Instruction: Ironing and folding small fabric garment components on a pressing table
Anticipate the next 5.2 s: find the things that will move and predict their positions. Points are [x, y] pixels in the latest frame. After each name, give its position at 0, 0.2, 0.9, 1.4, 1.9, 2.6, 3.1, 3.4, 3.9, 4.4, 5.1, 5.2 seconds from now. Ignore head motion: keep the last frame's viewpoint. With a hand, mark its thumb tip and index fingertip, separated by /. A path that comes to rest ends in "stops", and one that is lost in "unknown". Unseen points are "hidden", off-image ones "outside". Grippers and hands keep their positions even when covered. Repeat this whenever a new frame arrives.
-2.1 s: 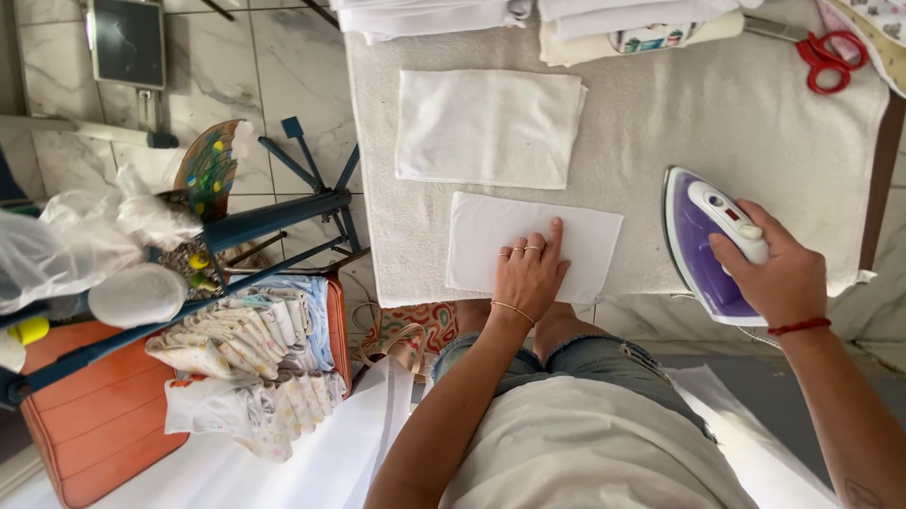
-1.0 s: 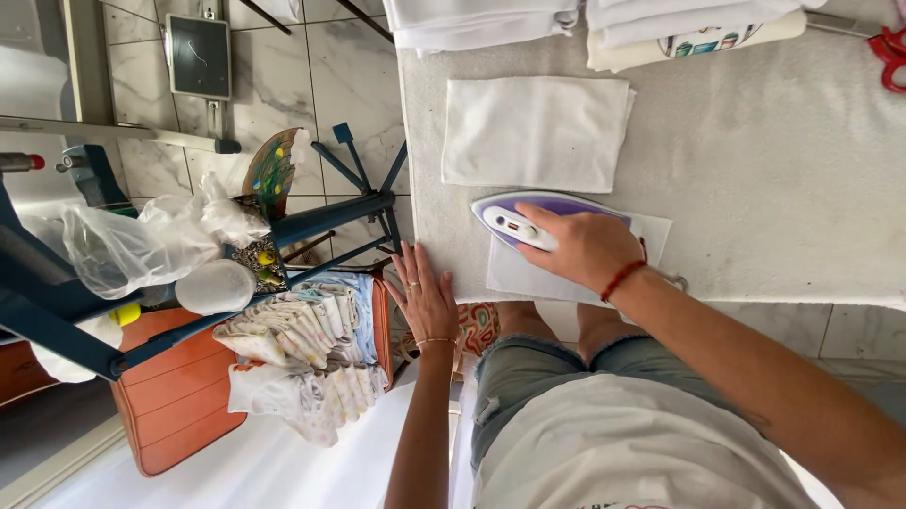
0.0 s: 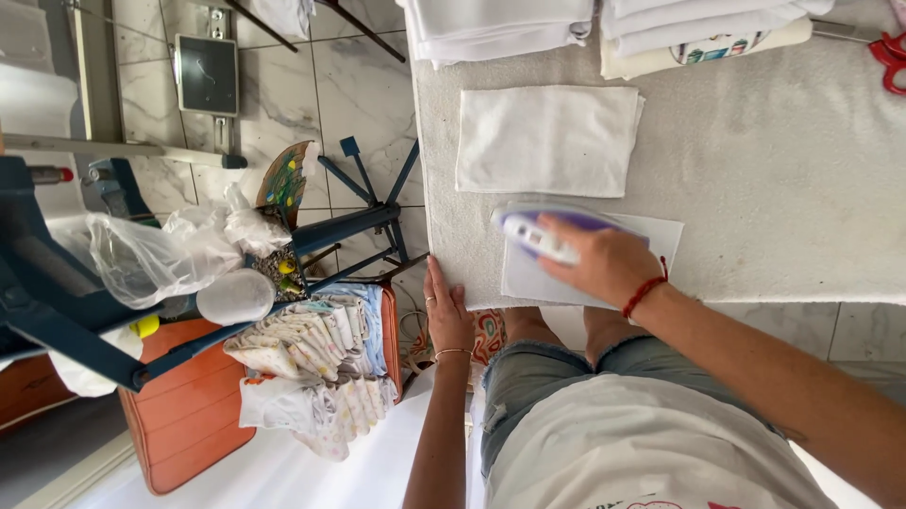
purple and white iron: [569, 243] [578, 274] [656, 253] [699, 256] [671, 282] [612, 239] [713, 279] outside outside outside outside outside
plain white fabric piece: [590, 266] [590, 266] [590, 266] [590, 266] [590, 266] [590, 266] [601, 263] [642, 265] outside [808, 119] [789, 116] [780, 119]
left hand: [459, 287]/[431, 260] [459, 287]/[431, 260] [464, 289]/[434, 260] [460, 289]/[434, 262] [463, 290]/[434, 261] [463, 287]/[435, 260] [525, 257]/[513, 247] [587, 261]/[569, 262] outside [797, 110]/[811, 93] [803, 154]/[843, 102] [786, 167]/[821, 98]
right hand: [550, 265]/[542, 222] [553, 310]/[528, 276] [627, 278]/[636, 229] [678, 276]/[681, 228] [638, 319]/[613, 280] [568, 261]/[562, 217] [659, 305]/[661, 257] [865, 273]/[890, 252] outside outside outside outside

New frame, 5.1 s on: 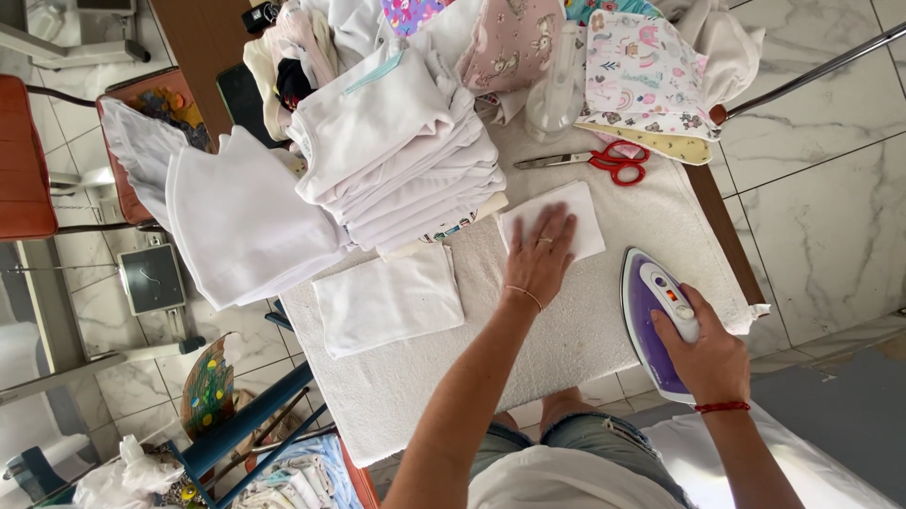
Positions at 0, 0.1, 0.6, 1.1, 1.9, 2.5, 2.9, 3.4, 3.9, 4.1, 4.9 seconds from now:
purple and white iron: [664, 324] [664, 324] [658, 325] [639, 321] [626, 311] [475, 359] [460, 358] [503, 373] [647, 329] stops
cream bear-print fabric piece: [388, 300] [388, 300] [388, 300] [379, 315] [497, 380] [464, 374] [454, 380] [461, 362] [445, 384] [442, 376] [526, 350]
left hand: [571, 255]/[572, 217] [566, 267]/[554, 221] [463, 328]/[445, 319] [437, 342]/[441, 334] [438, 432]/[426, 425] [415, 388]/[406, 368] [397, 409]/[385, 386] [421, 386]/[412, 383] [444, 393]/[440, 368] [475, 417]/[454, 409] [496, 345]/[493, 322]
right hand: [657, 317]/[684, 287] [658, 317]/[684, 288] [651, 314]/[675, 287] [635, 306]/[659, 284] [621, 294]/[643, 268] [486, 375]/[462, 343] [467, 372]/[449, 336] [504, 380]/[500, 333] [631, 333]/[680, 261] [529, 366]/[543, 263] [560, 345]/[568, 334]

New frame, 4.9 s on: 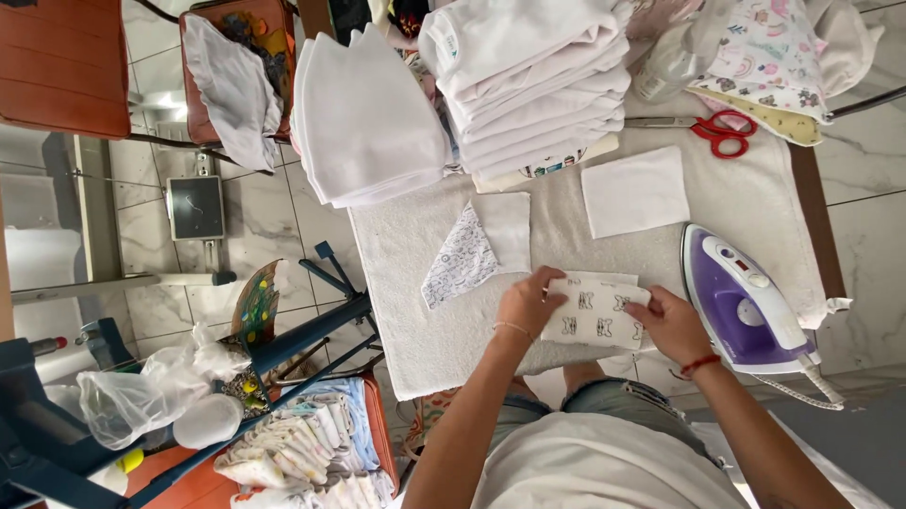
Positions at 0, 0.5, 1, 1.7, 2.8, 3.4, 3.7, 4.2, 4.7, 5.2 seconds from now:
purple and white iron: [745, 303] [745, 303] [745, 303] [745, 303] [745, 303] [714, 296] [710, 298] [585, 321] [440, 301] [456, 305]
cream bear-print fabric piece: [592, 310] [592, 305] [649, 221] [631, 177] stops
black-and-white doodle-print fabric piece: [473, 249] [473, 249] [473, 249] [473, 249] [486, 267] [474, 310] [363, 279] [460, 310] [401, 337] [401, 337]
left hand: [562, 300]/[563, 278] [560, 290]/[544, 268] [606, 212]/[587, 208] [571, 205]/[570, 183] [397, 271]/[399, 268] [421, 300]/[423, 314] [432, 282]/[431, 281] [504, 355]/[502, 355] [394, 359]/[394, 359] [386, 366]/[388, 363]
right hand: [627, 309]/[635, 301] [617, 290]/[632, 267] [680, 195]/[681, 180] [681, 143]/[692, 122] [556, 265]/[561, 262] [707, 284]/[739, 267] [703, 284]/[725, 260] [581, 326]/[584, 281] [432, 310]/[430, 274] [457, 313]/[455, 276]

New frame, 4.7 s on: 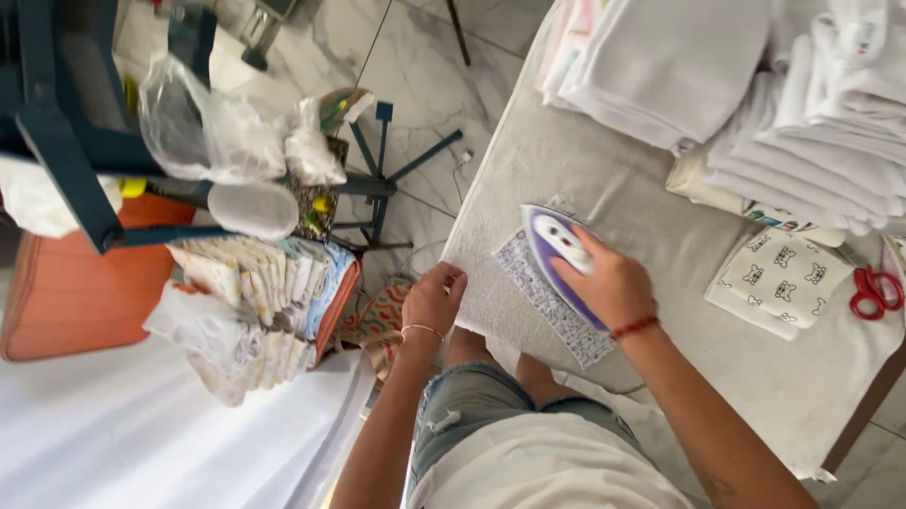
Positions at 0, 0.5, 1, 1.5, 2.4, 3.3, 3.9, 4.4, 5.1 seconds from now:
purple and white iron: [569, 266] [578, 281] [609, 337] [535, 277] [814, 424] [897, 436] stops
cream bear-print fabric piece: [781, 277] [781, 277] [781, 277] [781, 277] [781, 277] [805, 277] [627, 310] [595, 286] [591, 277]
black-and-white doodle-print fabric piece: [552, 290] [552, 290] [552, 290] [552, 290] [623, 299] [607, 275] [578, 228] [578, 228] hidden
left hand: [467, 281]/[461, 280] [457, 283]/[455, 281] [423, 297]/[423, 293] [449, 285]/[450, 282] [565, 251]/[534, 248] [629, 348]/[630, 344] [576, 273]/[576, 253] [555, 258]/[555, 229] [597, 322]/[586, 309]
right hand: [552, 267]/[568, 231] [571, 287]/[592, 252] [607, 359]/[596, 324] [524, 275]/[542, 240] [803, 397]/[837, 391] [829, 317]/[846, 321] [677, 372]/[690, 374] [645, 340]/[641, 329] [798, 294]/[834, 301]

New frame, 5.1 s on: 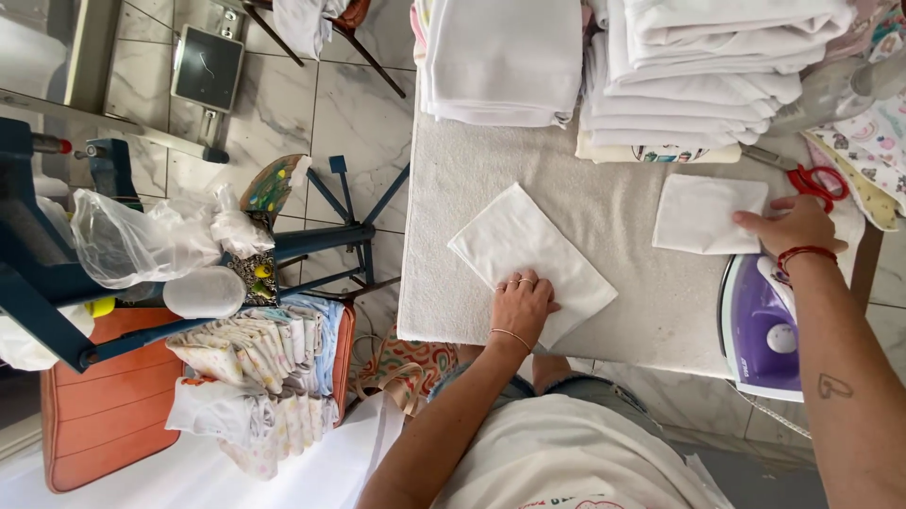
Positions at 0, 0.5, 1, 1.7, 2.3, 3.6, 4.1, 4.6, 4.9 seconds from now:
plain white fabric piece: [709, 215] [683, 236] [546, 288] [540, 266] [548, 271] hidden hidden hidden hidden
black-and-white doodle-print fabric piece: hidden hidden hidden hidden hidden [573, 300] [581, 307] [714, 307] outside
left hand: [556, 302]/[542, 293] [549, 309]/[541, 311] [513, 265]/[508, 234] [486, 238]/[492, 206] [502, 250]/[491, 238] [589, 365]/[592, 342] [586, 304]/[570, 282] [668, 299]/[674, 284] [602, 284]/[610, 278]
right hand: [732, 217]/[771, 212] [699, 272]/[716, 258] [612, 306]/[593, 309] [602, 280]/[594, 269] [588, 295]/[610, 281] [618, 286]/[603, 288] [607, 300]/[627, 276] [789, 303]/[799, 301] outside

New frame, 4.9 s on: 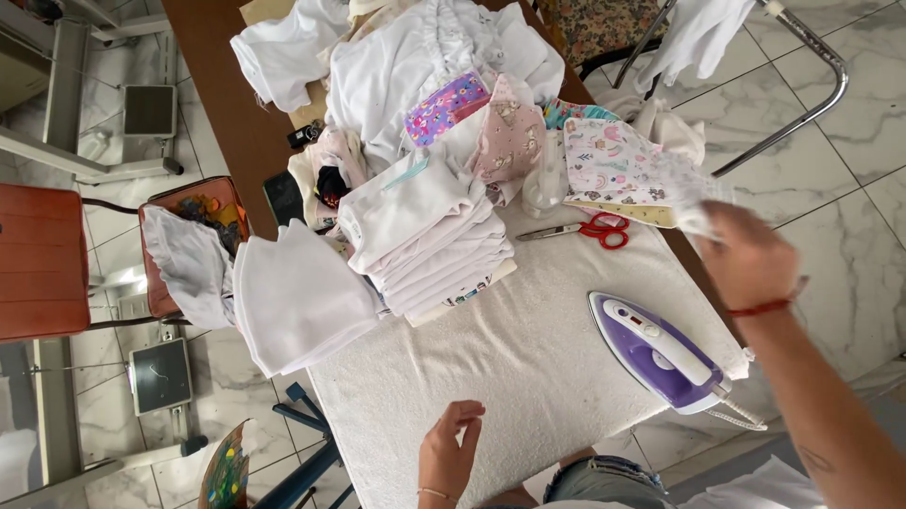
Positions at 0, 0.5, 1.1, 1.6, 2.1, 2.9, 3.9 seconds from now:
black-and-white doodle-print fabric piece: [697, 195] [639, 250] stops
pink printed fabric pieces: [508, 136] [508, 136] [508, 136] [502, 144] [478, 121] [377, 390] [461, 384]
left hand: [475, 421]/[480, 411] [498, 443]/[500, 428] [461, 460]/[462, 445] [463, 450]/[467, 433] [459, 457]/[464, 442] [400, 427]/[384, 412] [507, 423]/[503, 409]
right hand: [695, 217]/[699, 214] [645, 216]/[642, 206] [501, 137]/[486, 106] [512, 136]/[509, 130] [493, 127]/[509, 105] [483, 406]/[477, 389] [629, 359]/[644, 324]

